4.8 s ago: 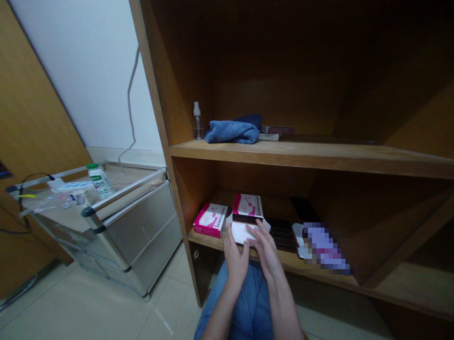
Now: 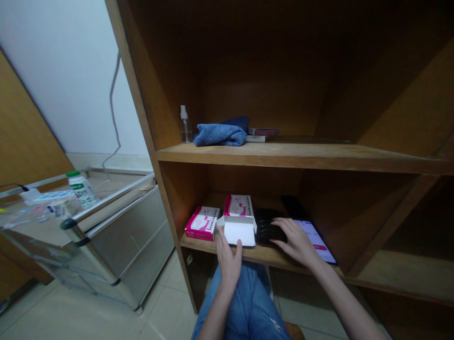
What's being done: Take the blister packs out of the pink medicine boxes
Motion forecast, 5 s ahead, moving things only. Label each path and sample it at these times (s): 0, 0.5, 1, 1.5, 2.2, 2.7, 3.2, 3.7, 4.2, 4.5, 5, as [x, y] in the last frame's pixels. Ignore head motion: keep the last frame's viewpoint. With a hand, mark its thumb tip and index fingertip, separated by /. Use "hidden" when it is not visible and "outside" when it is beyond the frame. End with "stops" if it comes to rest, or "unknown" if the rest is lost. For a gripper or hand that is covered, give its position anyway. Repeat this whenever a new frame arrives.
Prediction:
white paper leaflet: hidden hidden hidden hidden [238, 226] [277, 222] [294, 218] [296, 232] [291, 230] hidden hidden
left hand: [237, 240]/[217, 226] [237, 240]/[218, 226] [237, 240]/[218, 226] [236, 242]/[218, 227] [236, 241]/[218, 227] [237, 240]/[218, 226] [238, 240]/[218, 226] [238, 240]/[218, 226] [229, 240]/[223, 228] [200, 234]/[194, 226] [193, 231]/[185, 226]
right hand: [273, 237]/[271, 226] [273, 232]/[270, 222] [270, 236]/[267, 224] [234, 228]/[233, 221] [241, 231]/[235, 230] [298, 239]/[297, 238] [305, 243]/[302, 241] [300, 249]/[295, 241] [238, 254]/[235, 246] [212, 255]/[218, 237] [203, 251]/[212, 228]

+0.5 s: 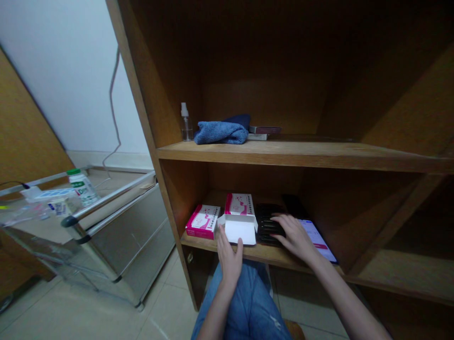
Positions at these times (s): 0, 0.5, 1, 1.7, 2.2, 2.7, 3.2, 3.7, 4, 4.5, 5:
white paper leaflet: hidden hidden hidden [238, 225] [278, 221] [295, 218] [297, 231] [292, 230] hidden hidden hidden
left hand: [238, 239]/[218, 224] [238, 239]/[219, 225] [237, 241]/[218, 226] [237, 240]/[218, 225] [238, 239]/[219, 225] [238, 239]/[218, 225] [238, 238]/[219, 225] [229, 239]/[224, 226] [201, 233]/[194, 224] [194, 230]/[186, 225] [196, 219]/[184, 211]
right hand: [274, 231]/[271, 221] [271, 235]/[268, 223] [235, 226]/[233, 220] [242, 230]/[235, 229] [299, 239]/[298, 237] [306, 243]/[303, 240] [301, 248]/[296, 241] [239, 253]/[235, 245] [213, 253]/[218, 235] [204, 250]/[213, 227] [209, 233]/[210, 210]

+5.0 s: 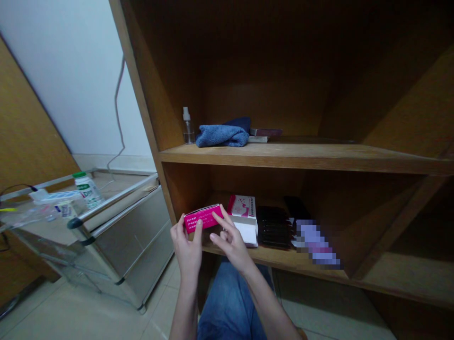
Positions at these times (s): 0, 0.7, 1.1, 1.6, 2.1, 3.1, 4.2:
pink and white medicine box: [203, 218] [243, 197] [240, 200] stops
left hand: [198, 220]/[186, 213] [234, 200]/[229, 194] [229, 206]/[225, 202] [234, 206]/[229, 200] [236, 207]/[229, 200] [233, 207]/[231, 201] [233, 211]/[220, 202]
right hand: [211, 235]/[212, 212] [250, 213]/[247, 204] [252, 221]/[252, 208] [250, 206]/[255, 194] [249, 207]/[255, 198] stops

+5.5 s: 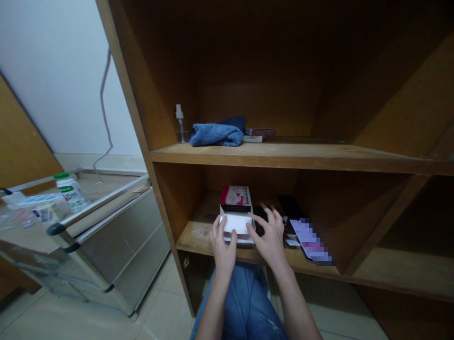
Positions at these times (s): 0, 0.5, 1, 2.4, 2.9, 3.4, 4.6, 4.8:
dark brown blister pack of vials: [236, 209] [236, 209] [232, 209] [234, 223] [236, 226] [262, 227] [271, 220] [271, 219]
left hand: [232, 230]/[226, 217] [232, 230]/[217, 217] unknown
right hand: [250, 223]/[247, 215] [242, 212]/[239, 209] [242, 210]/[239, 211] [236, 238]/[232, 227] [238, 237]/[225, 222] [268, 241]/[257, 214] [268, 228]/[259, 213] [268, 228]/[259, 214]

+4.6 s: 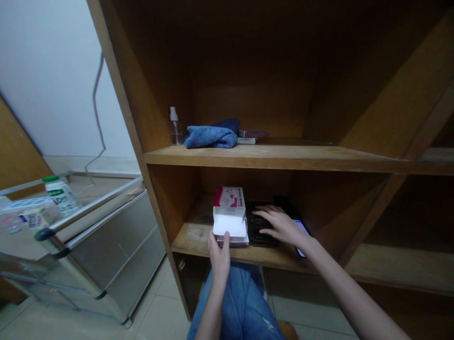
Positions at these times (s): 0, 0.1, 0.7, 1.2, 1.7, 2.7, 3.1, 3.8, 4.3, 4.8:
white paper leaflet: hidden hidden hidden [229, 216] [236, 227] [286, 223] [287, 225] [287, 225] [290, 218] [286, 232]
right hand: [262, 228]/[253, 213] [262, 228]/[253, 214] [231, 222]/[230, 214] [233, 220]/[234, 221] [252, 221]/[248, 222] [293, 230]/[290, 230] [290, 233]/[286, 234] [294, 234]/[290, 234] [302, 235]/[298, 234] [293, 240]/[287, 238]

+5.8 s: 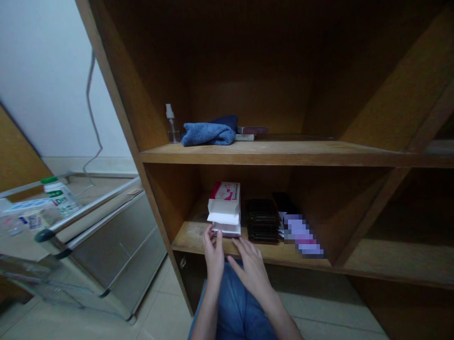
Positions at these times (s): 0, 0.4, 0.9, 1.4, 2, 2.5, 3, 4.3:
dark brown blister pack of vials: [263, 224] [263, 224] [263, 224] [263, 224] [260, 223] [261, 222] [261, 223] [251, 275]
dark brown blister pack of vials: [262, 210] [262, 210] [262, 210] [262, 210] [260, 210] [260, 208] [260, 208] [250, 250]
left hand: [218, 231]/[213, 225] [215, 231]/[211, 226] [256, 237]/[242, 221] [261, 235]/[244, 217] [258, 228]/[246, 214] [258, 224]/[247, 211] [259, 224]/[246, 211] [234, 244]/[234, 245]
right hand: [231, 256]/[233, 240] [260, 244]/[256, 241] [281, 229]/[281, 221] [273, 232]/[275, 220] [274, 215]/[274, 211] [274, 209]/[273, 208] [274, 208]/[274, 206] [264, 253]/[270, 225]

